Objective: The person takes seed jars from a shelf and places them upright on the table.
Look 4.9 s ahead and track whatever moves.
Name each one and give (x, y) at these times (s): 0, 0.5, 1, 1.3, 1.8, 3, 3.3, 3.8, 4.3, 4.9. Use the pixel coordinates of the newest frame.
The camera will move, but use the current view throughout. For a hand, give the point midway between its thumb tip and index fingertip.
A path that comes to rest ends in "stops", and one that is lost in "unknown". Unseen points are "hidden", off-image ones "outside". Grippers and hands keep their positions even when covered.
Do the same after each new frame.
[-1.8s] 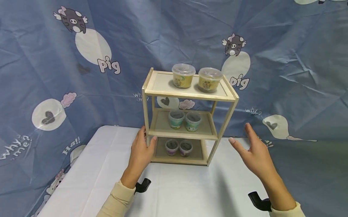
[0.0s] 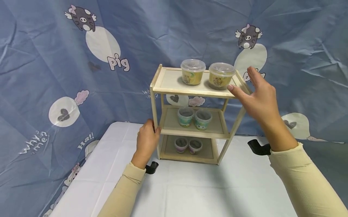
yellow-label seed jar: (221, 75) (221, 75) (220, 75) (220, 75) (222, 76) (253, 82) (271, 96) (276, 126) (267, 157) (252, 180)
right hand: (236, 76) (223, 65) (220, 69) (219, 70) (220, 70) (256, 78) (274, 96) (280, 127) (269, 157) (253, 178)

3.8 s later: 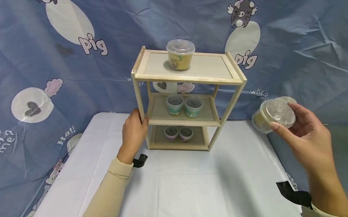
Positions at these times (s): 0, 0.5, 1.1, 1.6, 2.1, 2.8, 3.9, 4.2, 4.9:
yellow-label seed jar: (273, 116) (260, 147) (244, 168) (240, 174) (241, 176) stops
right hand: (275, 115) (261, 145) (244, 165) (240, 170) (238, 173) (245, 158) (254, 132) (259, 123) (256, 96)

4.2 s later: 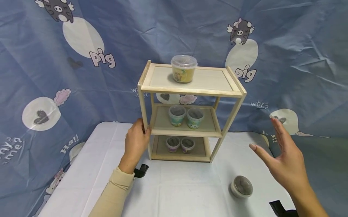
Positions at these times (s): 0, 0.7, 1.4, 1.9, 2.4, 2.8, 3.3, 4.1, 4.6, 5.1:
yellow-label seed jar: (184, 69) (184, 69) (184, 69) (184, 69) (184, 69) (184, 69) (184, 69) (188, 66) (209, 74) (226, 97)
right hand: (259, 132) (255, 106) (243, 79) (226, 65) (202, 58) (188, 60) (181, 62) (185, 60) (206, 69) (227, 95)

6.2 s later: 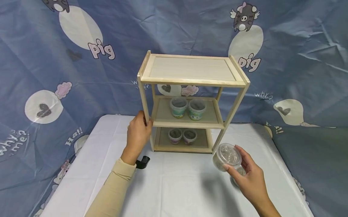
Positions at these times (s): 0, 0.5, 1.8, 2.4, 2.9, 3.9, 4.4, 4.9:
yellow-label seed jar: (227, 157) (225, 169) (219, 177) (222, 178) (224, 178) stops
right hand: (227, 154) (223, 167) (217, 177) (219, 178) (221, 179) (222, 178) (222, 173) (217, 158)

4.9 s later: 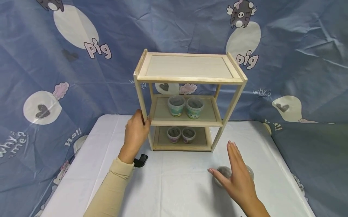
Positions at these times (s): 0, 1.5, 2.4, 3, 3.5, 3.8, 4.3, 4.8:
green-label seed jar: (195, 108) (195, 108) (195, 108) (196, 107) (199, 106) (203, 111) (206, 129) (207, 142)
right hand: (216, 157) (199, 107) (192, 104) (192, 103) (194, 104) (199, 109) (202, 127) (204, 140)

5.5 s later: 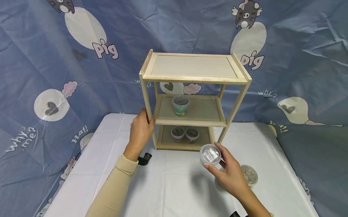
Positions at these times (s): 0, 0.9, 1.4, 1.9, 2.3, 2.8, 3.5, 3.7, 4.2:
green-label seed jar: (210, 156) (204, 176) (204, 178) (207, 178) stops
right hand: (206, 153) (199, 174) (201, 177) (204, 177) (205, 177) (206, 178) (203, 172) (202, 167) (194, 149)

